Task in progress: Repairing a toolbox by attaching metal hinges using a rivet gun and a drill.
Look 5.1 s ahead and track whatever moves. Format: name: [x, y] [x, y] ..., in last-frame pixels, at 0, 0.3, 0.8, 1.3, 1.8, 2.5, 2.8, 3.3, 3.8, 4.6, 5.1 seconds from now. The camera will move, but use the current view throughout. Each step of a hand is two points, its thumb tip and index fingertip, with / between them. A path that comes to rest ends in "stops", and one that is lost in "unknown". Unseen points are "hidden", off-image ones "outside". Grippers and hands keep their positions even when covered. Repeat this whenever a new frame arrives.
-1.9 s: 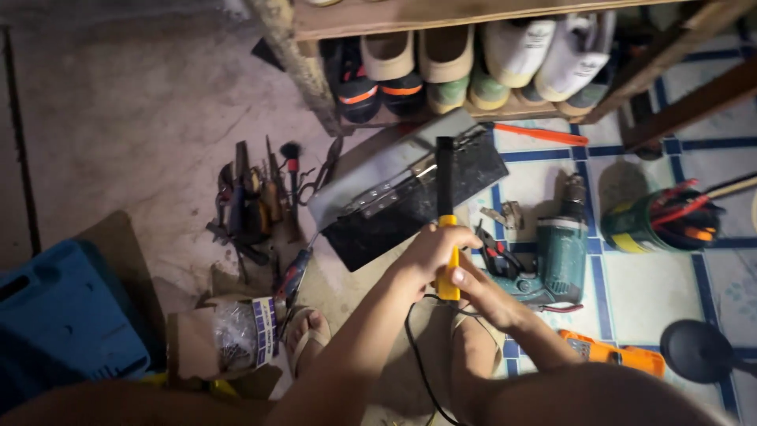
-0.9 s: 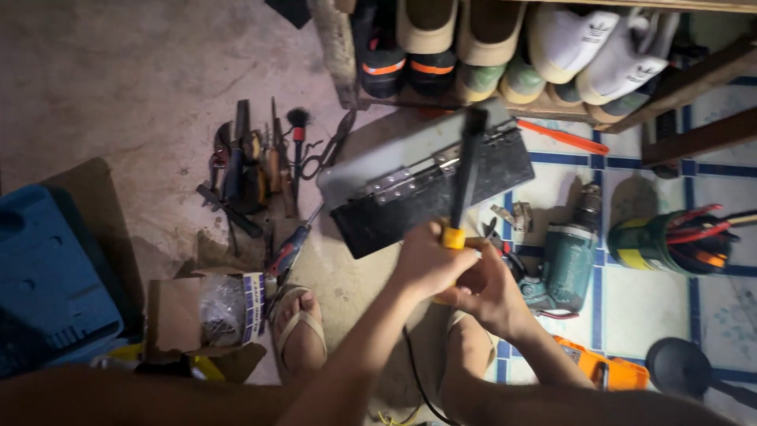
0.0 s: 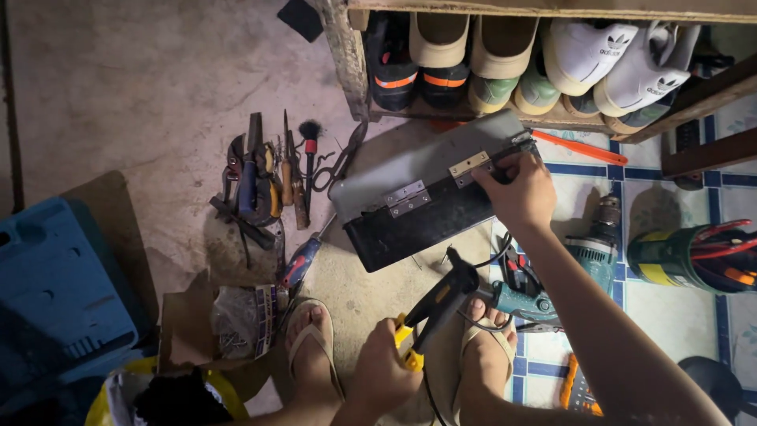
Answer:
black rivet gun with yellow handles: [423, 319] [405, 335] [405, 312] [419, 299] stops
left hand: [415, 357]/[399, 327] [400, 365]/[376, 326] [396, 334]/[387, 302] [390, 198]/[357, 161] [470, 229]/[452, 177] [472, 236]/[447, 177] [476, 234]/[447, 175] [476, 237]/[445, 178] [466, 237]/[437, 181] [388, 194]/[341, 155] [357, 193]/[327, 177]
right hand: [476, 175]/[505, 168] [474, 178]/[508, 175] [496, 177]/[521, 163] [501, 211]/[541, 201] [498, 190]/[529, 175] [493, 197]/[498, 189] [490, 196]/[495, 188] [488, 191]/[494, 192] [484, 190]/[493, 190] [453, 178]/[467, 177] [503, 182]/[510, 178]

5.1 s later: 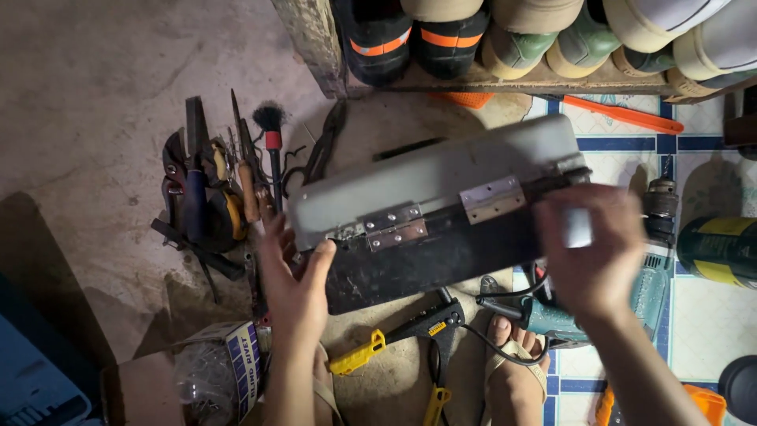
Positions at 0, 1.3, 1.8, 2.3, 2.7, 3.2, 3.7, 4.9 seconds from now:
grey and black toolbox with metal hinges: [440, 213] [466, 223] [458, 219] [437, 200] [438, 196] [438, 194] [443, 196] outside
left hand: [329, 242]/[287, 210] [413, 238]/[368, 196] [360, 237]/[308, 221] [355, 169]/[326, 131] [371, 175]/[345, 143] [383, 177]/[344, 136] [503, 267]/[489, 201] unknown
right hand: [542, 214]/[555, 209] [487, 215]/[539, 194] [546, 195]/[599, 171] [542, 238]/[585, 225] [546, 235]/[589, 218] [546, 235]/[593, 216] [632, 258]/[659, 266] unknown

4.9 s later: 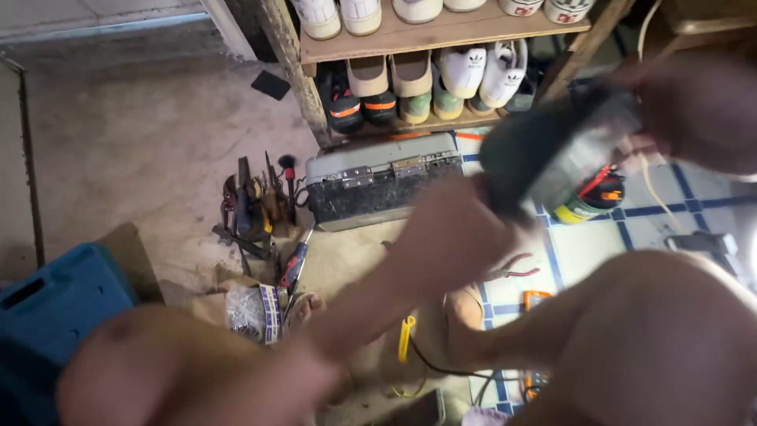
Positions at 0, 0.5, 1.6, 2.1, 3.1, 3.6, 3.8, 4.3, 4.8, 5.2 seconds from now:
teal corded electric drill: [556, 154] [439, 162] [432, 151] [430, 147] [421, 148] [419, 154] [421, 153] [420, 150] stops
left hand: [531, 228]/[499, 230] [453, 213]/[441, 236] [444, 190]/[435, 207] [442, 189]/[430, 211] [433, 190]/[419, 212] [430, 190]/[422, 212] [431, 189]/[424, 209] [430, 186]/[422, 207] [426, 181]/[421, 203] [426, 184]/[415, 206]
right hand: [669, 120]/[634, 91] [434, 205]/[464, 101] [431, 187]/[448, 101] [429, 185]/[447, 89] [421, 185]/[439, 96] [419, 192]/[436, 106] [418, 190]/[439, 104] [416, 188]/[436, 105] [412, 187]/[428, 98] [413, 187]/[428, 109]

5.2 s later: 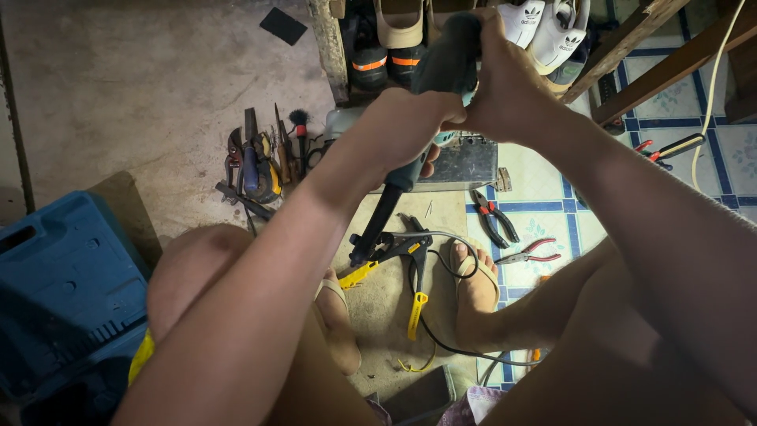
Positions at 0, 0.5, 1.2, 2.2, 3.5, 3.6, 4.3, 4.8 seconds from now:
grey and black toolbox with metal hinges: [445, 162] [445, 162] [445, 162] [433, 153] [471, 137] stops
teal corded electric drill: [446, 71] [444, 75] [442, 71] [441, 87] [440, 88] [437, 84] [433, 86] [453, 69]
left hand: [461, 107]/[443, 136] [457, 110]/[443, 138] [459, 106]/[444, 134] [464, 117]/[452, 140] [447, 113]/[436, 130] [442, 111]/[431, 128] [437, 111]/[426, 122] [452, 100]/[439, 121]
right hand: [435, 123]/[466, 20] [432, 125]/[462, 23] [431, 124]/[461, 11] [449, 161]/[496, 141] [445, 162]/[492, 157] [444, 163]/[490, 158] [442, 164]/[488, 161] [445, 160]/[492, 156]

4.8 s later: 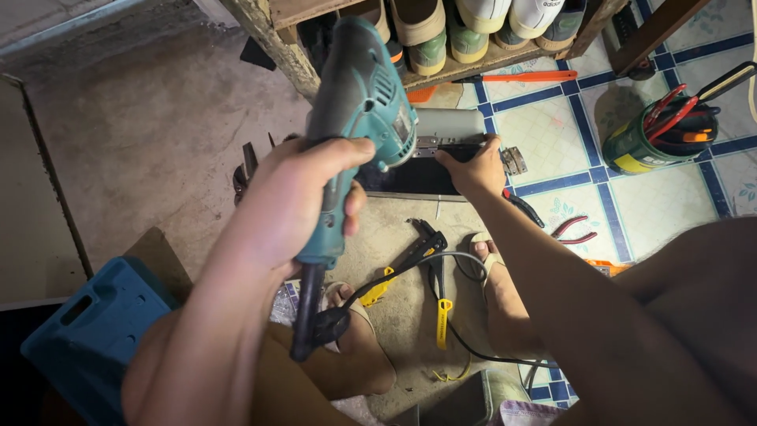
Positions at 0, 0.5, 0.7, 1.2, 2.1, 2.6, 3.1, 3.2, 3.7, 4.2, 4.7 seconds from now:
teal corded electric drill: [361, 109] [376, 107] [379, 108] [386, 108] [411, 120] [393, 115] [384, 113] [385, 118] [355, 113] [348, 117] [401, 110]
left hand: [364, 147]/[366, 164] [385, 140]/[388, 160] [388, 142]/[391, 161] [396, 141]/[399, 156] [422, 165]/[418, 182] [401, 155]/[400, 169] [391, 153]/[391, 164] [392, 156]/[391, 164] [366, 159]/[365, 169] [357, 166]/[363, 178] [407, 159]/[415, 184]
right hand: [437, 156]/[491, 137] [437, 158]/[490, 140] [437, 159]/[489, 140] [435, 159]/[488, 141] [435, 160]/[487, 146] [434, 162]/[488, 151] [435, 163]/[488, 152] [434, 163]/[487, 152] [437, 164]/[486, 152] [383, 228]/[407, 178] [396, 218]/[400, 210]

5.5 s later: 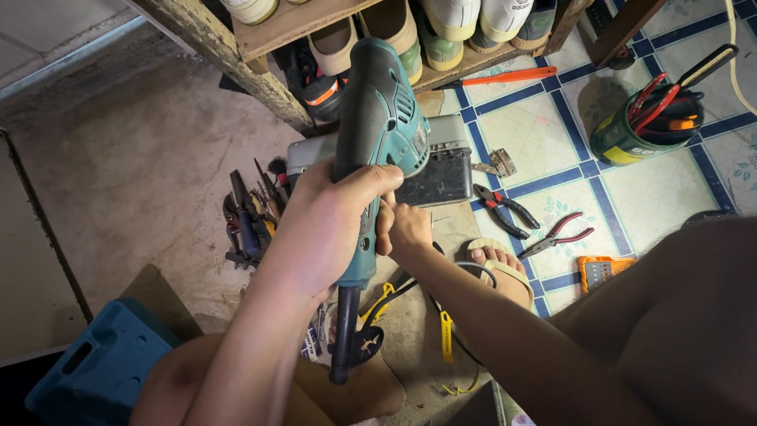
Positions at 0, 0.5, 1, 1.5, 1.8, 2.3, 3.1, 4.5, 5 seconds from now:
teal corded electric drill: [380, 124] [387, 127] [389, 124] [390, 132] [384, 135] [387, 136] [315, 100] [588, 217] [567, 211]
left hand: [394, 170]/[390, 190] [401, 178]/[400, 200] [405, 173]/[404, 197] [405, 181]/[402, 203] [397, 176]/[394, 197] [399, 178]/[394, 197] [339, 193]/[338, 207] [551, 241]/[524, 223] [568, 237]/[544, 221]
right hand: [381, 238]/[387, 206] [386, 232]/[392, 216] [387, 234]/[393, 205] [388, 239]/[391, 218] [384, 237]/[388, 207] [385, 238]/[392, 213] [385, 213]/[395, 167] [617, 229]/[611, 197] [590, 228]/[578, 207]

